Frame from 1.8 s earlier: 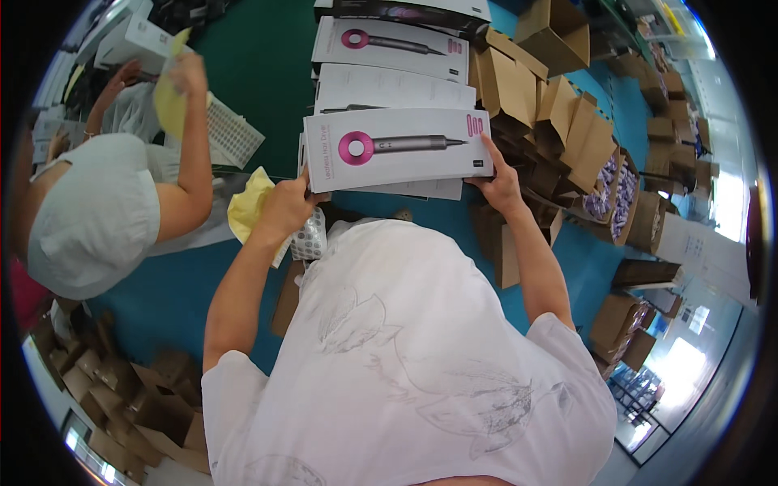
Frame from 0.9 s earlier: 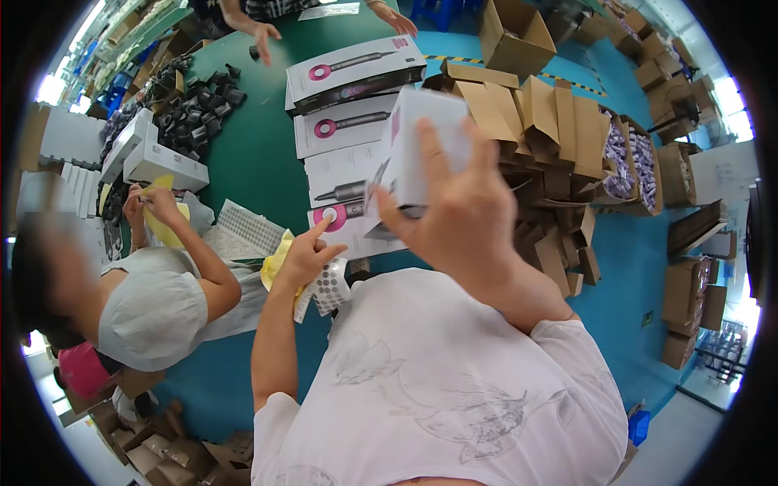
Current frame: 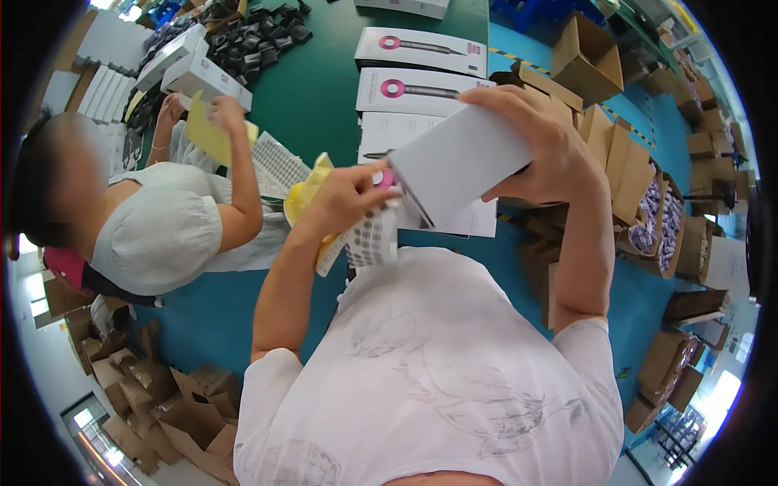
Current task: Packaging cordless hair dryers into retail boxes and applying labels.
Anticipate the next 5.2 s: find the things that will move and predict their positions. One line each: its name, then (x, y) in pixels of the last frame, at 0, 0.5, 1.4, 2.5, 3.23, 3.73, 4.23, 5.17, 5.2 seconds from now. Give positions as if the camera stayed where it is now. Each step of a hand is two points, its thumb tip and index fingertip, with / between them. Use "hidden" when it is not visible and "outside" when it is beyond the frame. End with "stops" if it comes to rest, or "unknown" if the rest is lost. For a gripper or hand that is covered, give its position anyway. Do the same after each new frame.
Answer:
yellow-backed label sheet: (309, 200) (308, 228) (311, 239) (329, 269) (318, 252) (303, 244) (301, 239) (326, 236) (326, 238)
strip of round stickers: (371, 237) (324, 190) (229, 243) (298, 316) (319, 314) (327, 302) (331, 298) (328, 319) (330, 320)
left hand: (387, 188)/(377, 175) (249, 137)/(277, 161) (147, 281)/(176, 263) (308, 270)/(303, 262) (307, 264)/(304, 261) (314, 259)/(311, 252) (315, 260)/(310, 255) (299, 259)/(279, 241) (304, 261)/(287, 242)
right hand: (495, 192)/(470, 98) (478, 202)/(494, 88) (326, 236)/(320, 230) (342, 251)/(332, 217) (321, 265)/(318, 244) (328, 258)/(325, 242) (338, 254)/(326, 242) (342, 255)/(343, 200) (343, 252)/(342, 203)

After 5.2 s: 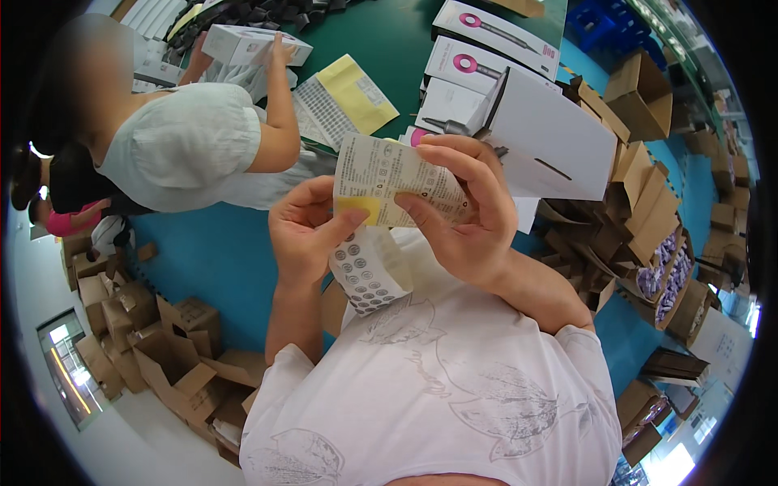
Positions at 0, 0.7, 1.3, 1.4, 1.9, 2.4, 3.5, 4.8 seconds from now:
yellow-backed label sheet: (389, 185) (368, 188) (375, 203) (376, 196) (375, 198) (373, 193) (417, 252) (462, 202)
strip of round stickers: (367, 275) (371, 277) (371, 276) (372, 275) (379, 270) (390, 275) (386, 289) (411, 249)
white printed label: hidden hidden hidden hidden hidden (398, 192) (444, 192) (555, 171)
left hand: (354, 205)/(339, 179) (371, 226)/(367, 198) (370, 212)/(348, 193) (372, 215)/(349, 192) (377, 222)/(357, 204) (388, 221)/(371, 199) (405, 259)/(405, 221) (460, 201)/(467, 145)
right hand: (403, 204)/(424, 150) (387, 224)/(387, 190) (397, 221)/(394, 198) (398, 217)/(396, 198) (405, 218)/(402, 201) (408, 215)/(408, 202) (467, 231)/(472, 217) (581, 197)/(588, 193)

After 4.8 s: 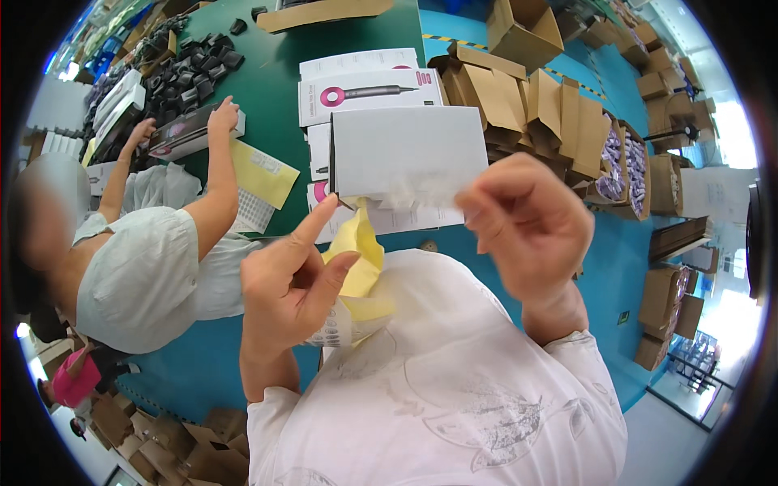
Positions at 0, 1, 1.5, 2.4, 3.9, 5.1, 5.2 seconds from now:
white hair dryer retail box: (407, 158) (406, 156) (407, 159) (392, 148) (401, 126) (132, 59) (123, 87)
yellow-backed label sheet: (356, 261) (272, 171) (296, 169) (307, 163) (344, 244) (342, 423) hidden
strip of round stickers: (331, 326) hidden hidden hidden (316, 291) hidden hidden
white printed label: (419, 194) (416, 156) (417, 160) (425, 144) (424, 88) (130, 32) (116, 63)
left hand: (355, 260)/(334, 208) (365, 210)/(362, 183) (376, 214)/(389, 177) (353, 214)/(383, 176) (334, 211)/(294, 161) (273, 317)/(278, 319) (267, 306)/(268, 307)
right hand: (459, 204)/(467, 194) (453, 158)/(455, 156) (448, 164)/(454, 164) (389, 148)/(427, 106) (439, 135)/(451, 61) (136, 53)/(150, 16) (123, 79)/(133, 45)

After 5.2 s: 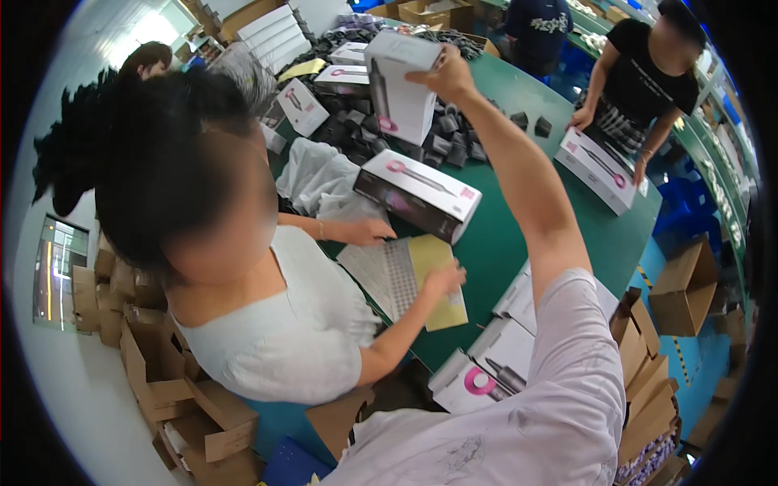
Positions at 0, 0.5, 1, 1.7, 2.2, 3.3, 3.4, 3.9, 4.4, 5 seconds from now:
white hair dryer retail box: (402, 87) (345, 98) (410, 81) (415, 100) (419, 111) stops
white hair dryer retail box: (468, 385) (468, 385) (468, 385) (468, 385) (468, 385) (489, 368) (484, 371) (483, 388) (482, 376) (476, 380)
yellow-backed label sheet: hidden hidden hidden hidden (316, 437) (417, 395) (413, 396) (390, 398) (404, 397) (400, 406)
strip of round stickers: hidden hidden hidden hidden hidden (387, 397) (381, 399) (370, 415) (375, 409) (370, 415)
white printed label: (411, 50) (337, 57) (385, 57) hidden hidden hidden hidden hidden hidden hidden
left hand: (345, 366)/(343, 363) (423, 320)/(420, 306) (434, 288)/(440, 278) (371, 290)/(381, 284) (369, 400)/(379, 395) (440, 371)/(439, 361) (437, 372)/(436, 365) (413, 401)/(426, 374) (431, 375)/(434, 368) (425, 390)/(429, 380)
right hand: (407, 78)/(438, 50) (365, 101)/(387, 76) (398, 83)/(410, 68) (399, 139)/(406, 116) (577, 349)/(584, 344) (530, 428)/(533, 418) (527, 433)/(530, 424) (530, 457)/(554, 453) (530, 436)/(548, 426) (524, 442)/(518, 434)

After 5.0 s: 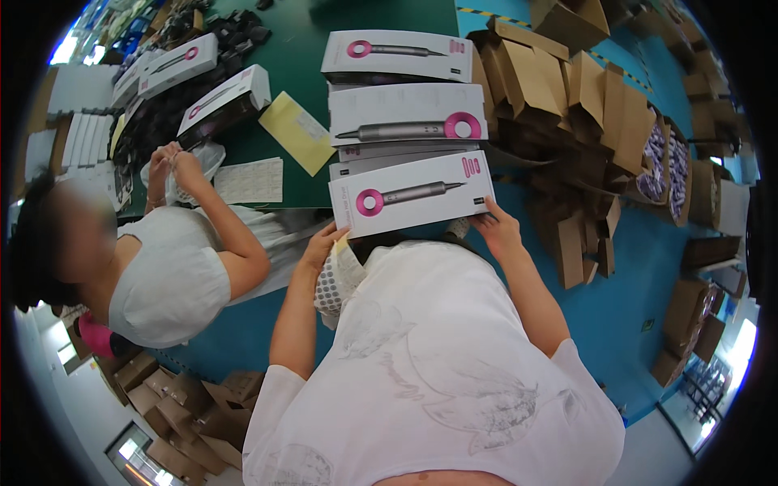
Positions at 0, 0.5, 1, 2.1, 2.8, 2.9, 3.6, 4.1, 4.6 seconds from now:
white hair dryer retail box: (411, 193) (427, 193) (418, 181) (426, 168) (422, 169) (419, 169) (422, 171) stops
yellow-backed label sheet: (345, 260) (364, 258) (326, 272) (334, 250) (329, 252) (328, 252) (339, 252) (341, 249) (343, 264)
strip of round stickers: (328, 289) (343, 287) (310, 296) (314, 277) (310, 276) (309, 275) (313, 275) (316, 277) (318, 289)
left hand: (347, 227)/(350, 219) (358, 223)/(361, 238) (305, 222)/(329, 210) (334, 210)/(334, 170) (328, 207)/(327, 167) (328, 206)/(326, 166) (335, 207)/(338, 170) (341, 208)/(343, 171) (352, 230)/(359, 205)
right hand: (490, 201)/(480, 200) (491, 210)/(487, 216) (530, 177)/(519, 174) (401, 153)/(398, 144) (408, 150)/(406, 138) (411, 149)/(409, 137) (447, 173)/(445, 158) (455, 180)/(462, 150) (434, 88)/(421, 50)

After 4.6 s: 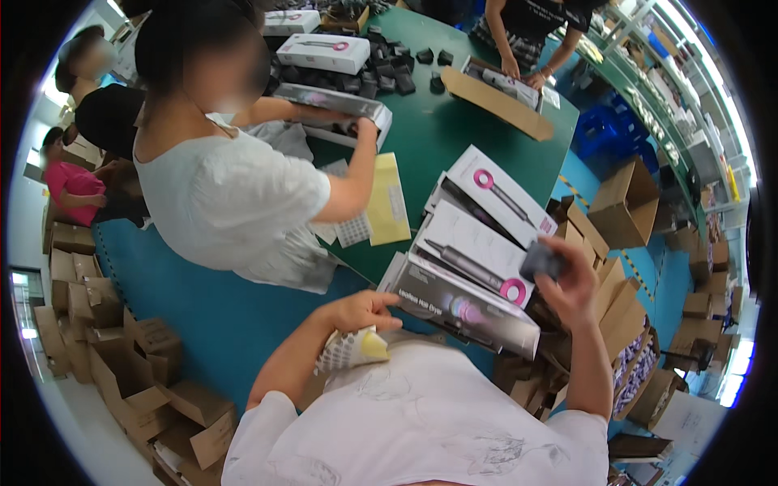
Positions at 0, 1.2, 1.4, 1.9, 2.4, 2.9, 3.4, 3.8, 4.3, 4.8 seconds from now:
white hair dryer retail box: (462, 310) (497, 329) (507, 340) (484, 355) stops
yellow-backed label sheet: (371, 346) (438, 291) (450, 288) (455, 290) (463, 271) (437, 293) (425, 323) (382, 322) (393, 330) (400, 332)
strip of round stickers: (337, 352) (409, 327) (423, 324) (388, 337) (427, 322) (495, 328) (500, 329) (466, 338) (447, 312) (448, 316)
left hand: (398, 327)/(408, 307) (434, 259)/(431, 251) (435, 250)/(432, 243) (433, 272)/(435, 279) (453, 267)/(449, 265) (423, 271)/(435, 270) (410, 293)/(400, 296) (425, 295)/(438, 293) (447, 300)/(447, 299) (452, 304)/(450, 302)
right hand: (532, 277)/(540, 243) (467, 346)/(464, 335) (469, 330)/(461, 316) (487, 296)/(487, 291) (458, 332)/(470, 317) (514, 332)/(528, 316) (527, 330)/(537, 322) (488, 345)/(492, 342) (458, 321)/(464, 312) (459, 316)/(468, 311)

